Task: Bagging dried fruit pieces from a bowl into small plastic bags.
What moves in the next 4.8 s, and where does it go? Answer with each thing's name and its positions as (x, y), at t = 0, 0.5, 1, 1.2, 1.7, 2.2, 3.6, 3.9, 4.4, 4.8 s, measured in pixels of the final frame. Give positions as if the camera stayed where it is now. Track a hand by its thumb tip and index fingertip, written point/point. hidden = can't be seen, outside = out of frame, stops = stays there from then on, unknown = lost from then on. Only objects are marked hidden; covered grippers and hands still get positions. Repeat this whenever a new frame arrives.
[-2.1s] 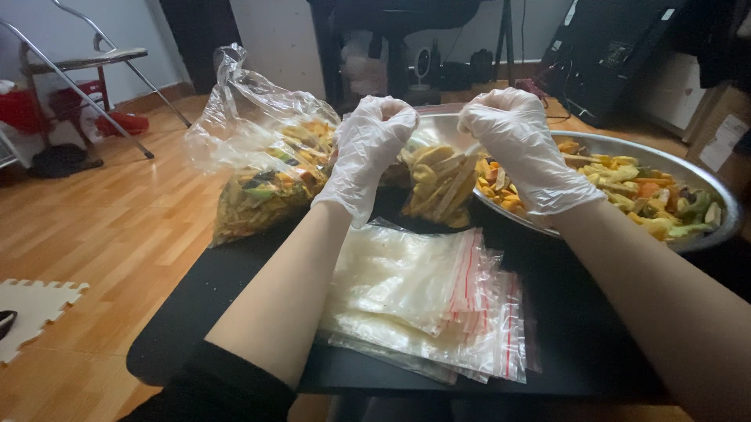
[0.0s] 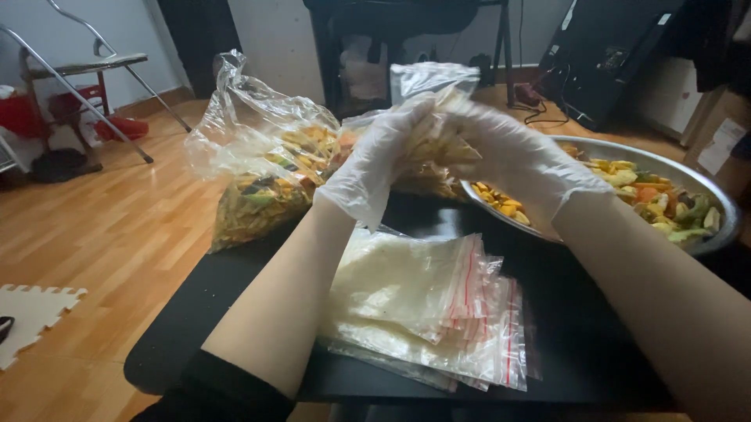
small zip bag of dried fruit: (437, 120) (444, 113) (441, 90) (444, 106) (439, 101) (344, 85) (435, 150) (441, 154) stops
left hand: (430, 95)/(440, 98) (419, 84)/(422, 106) (434, 103)/(413, 104) (433, 106)/(435, 117) (438, 90)/(431, 99) (339, 64)/(343, 74) (435, 123)/(432, 123) (434, 124)/(432, 125) (438, 123)/(430, 129) (440, 122)/(430, 127)
right hand: (443, 100)/(442, 110) (443, 95)/(460, 97) (446, 112)/(453, 112) (449, 96)/(460, 103) (442, 111)/(460, 110) (473, 111)/(469, 118) (485, 160)/(479, 149) (472, 178)/(467, 170) (474, 193)/(468, 185) (471, 195)/(466, 185)

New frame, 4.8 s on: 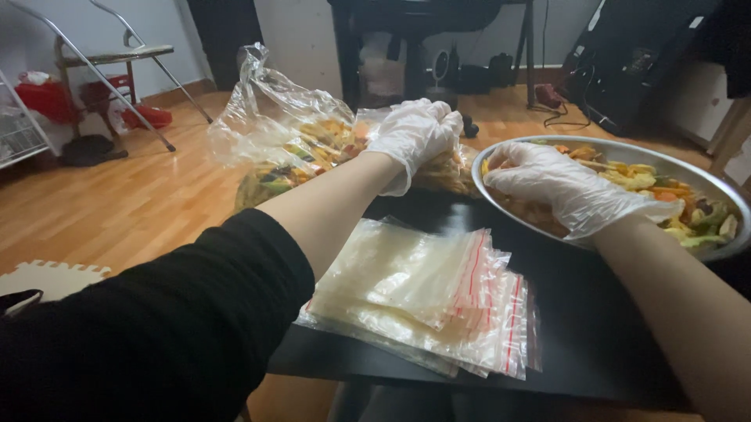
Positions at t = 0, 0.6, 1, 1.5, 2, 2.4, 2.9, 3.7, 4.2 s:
small zip bag of dried fruit: (455, 152) (455, 150) (455, 151) (454, 154) (455, 150) (455, 151) (453, 153) (424, 131) (424, 131)
left hand: (458, 115)/(448, 121) (460, 122)/(446, 117) (460, 128)/(448, 117) (461, 128)/(449, 116) (460, 128)/(449, 116) (460, 130)/(449, 116) (461, 130)/(449, 118) (467, 195)/(475, 203) (459, 243)/(464, 237)

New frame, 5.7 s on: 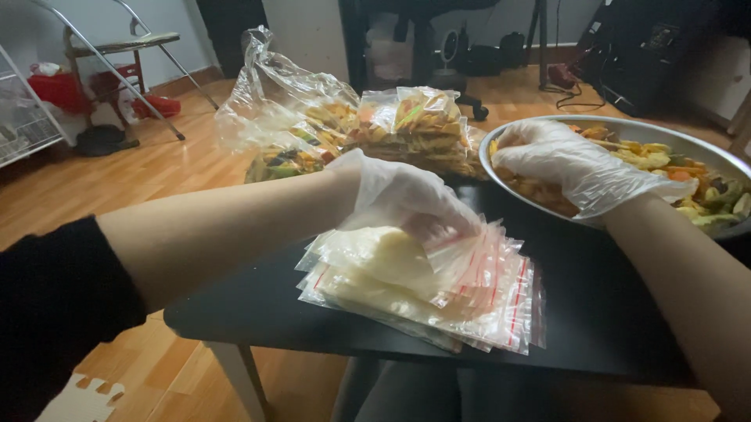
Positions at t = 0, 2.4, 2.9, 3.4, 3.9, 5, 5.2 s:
clear zip bag with red seal: (399, 254) (341, 91) (440, 157) (450, 156) (454, 155) (452, 155) (445, 149)
left hand: (475, 226)/(467, 226) (485, 24)/(482, 18) (471, 101)/(470, 106) (481, 114)/(478, 96) (473, 123)/(461, 115) (457, 144)/(442, 145) (456, 132)/(441, 124)
right hand: (500, 163)/(495, 153) (467, 114)/(443, 121) (472, 107)/(473, 108) (475, 100)/(473, 110) (459, 102)/(472, 122) (469, 128)/(478, 104) (468, 111)/(459, 104)

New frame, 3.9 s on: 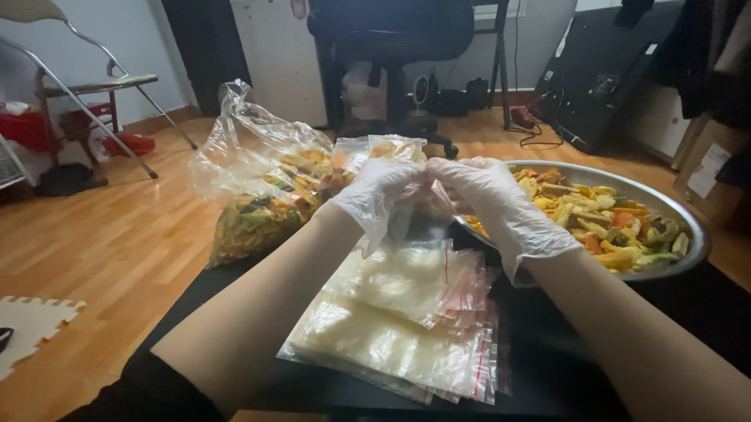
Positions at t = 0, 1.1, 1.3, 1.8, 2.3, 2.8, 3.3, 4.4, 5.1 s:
clear zip bag with red seal: (419, 205) (415, 208) (406, 206) (384, 203) (387, 210) (380, 174) (374, 189) (426, 203) (457, 210)
left hand: (436, 174)/(425, 166) (418, 200)/(405, 200) (416, 190)/(403, 182) (397, 166)/(397, 150) (420, 163)/(412, 169) (450, 176)/(452, 175) (475, 176)/(462, 176) (408, 221)/(425, 180) (468, 248)/(460, 191)
right hand: (419, 161)/(432, 177) (430, 183)/(437, 161) (425, 172)/(417, 167) (484, 101)/(411, 179) (459, 113)/(388, 172) (462, 106)/(418, 153) (467, 122)/(425, 159) (463, 142)/(412, 179) (503, 156)/(509, 160)

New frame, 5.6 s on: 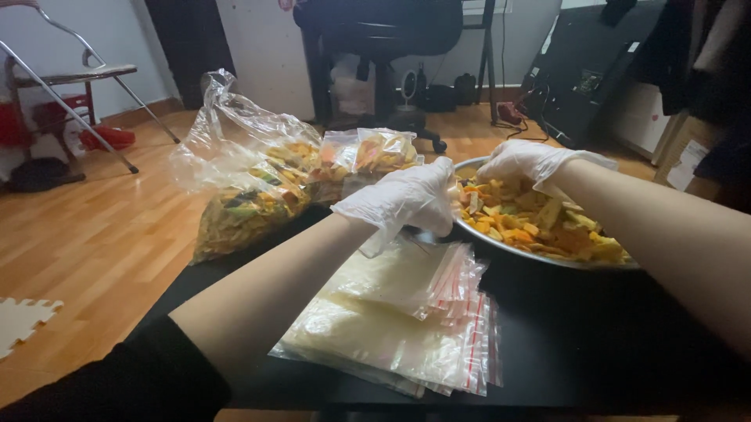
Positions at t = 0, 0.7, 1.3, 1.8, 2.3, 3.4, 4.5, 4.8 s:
clear zip bag with red seal: (444, 205) (409, 212) (405, 214) (409, 217) (429, 209) (428, 213) (435, 214) (435, 215)
left hand: (448, 235)/(443, 190) (455, 223)/(446, 202) (457, 201)/(448, 177) (462, 195)/(447, 175) (479, 191)/(459, 169) (489, 198)/(464, 177) (485, 192)/(467, 163) (485, 193)/(466, 161)
right hand: (475, 187)/(487, 179) (491, 191)/(504, 183) (439, 152)/(432, 150) (498, 158)/(494, 161) (510, 154)/(512, 151) (486, 199)/(490, 185) (503, 206)/(511, 191) (517, 201)/(512, 180)

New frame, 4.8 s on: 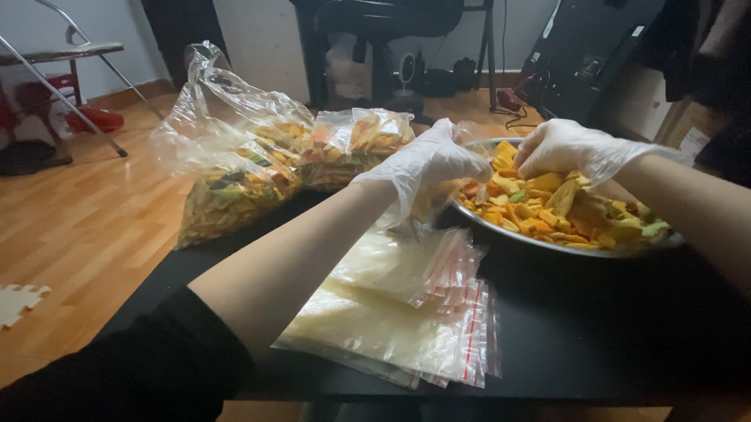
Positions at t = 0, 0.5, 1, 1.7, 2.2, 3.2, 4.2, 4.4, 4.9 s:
clear zip bag with red seal: (432, 197) (432, 194) (425, 192) (431, 194) (422, 182) (430, 179) (413, 156) (412, 159) (406, 165)
handful of green and orange dried fruit pieces: hidden (477, 122) (476, 85) hidden hidden hidden hidden hidden hidden
pinch of orange dried fruit pieces: hidden hidden hidden hidden hidden hidden hidden (499, 165) (509, 133)
left hand: (485, 172)/(465, 139) (483, 170)/(468, 139) (481, 157)/(466, 132) (486, 162)/(467, 134) (465, 154)/(456, 102) (471, 139)/(462, 109) (406, 108)/(420, 120) (393, 114)/(411, 113) (398, 116)/(409, 108)
right hand: (517, 184)/(512, 162) (482, 115)/(472, 108) (487, 80)/(472, 81) (508, 84)/(477, 95) (498, 195)/(489, 178) (462, 96)/(448, 78) (468, 162)/(491, 171) (477, 162)/(486, 157) (489, 123)/(490, 107)

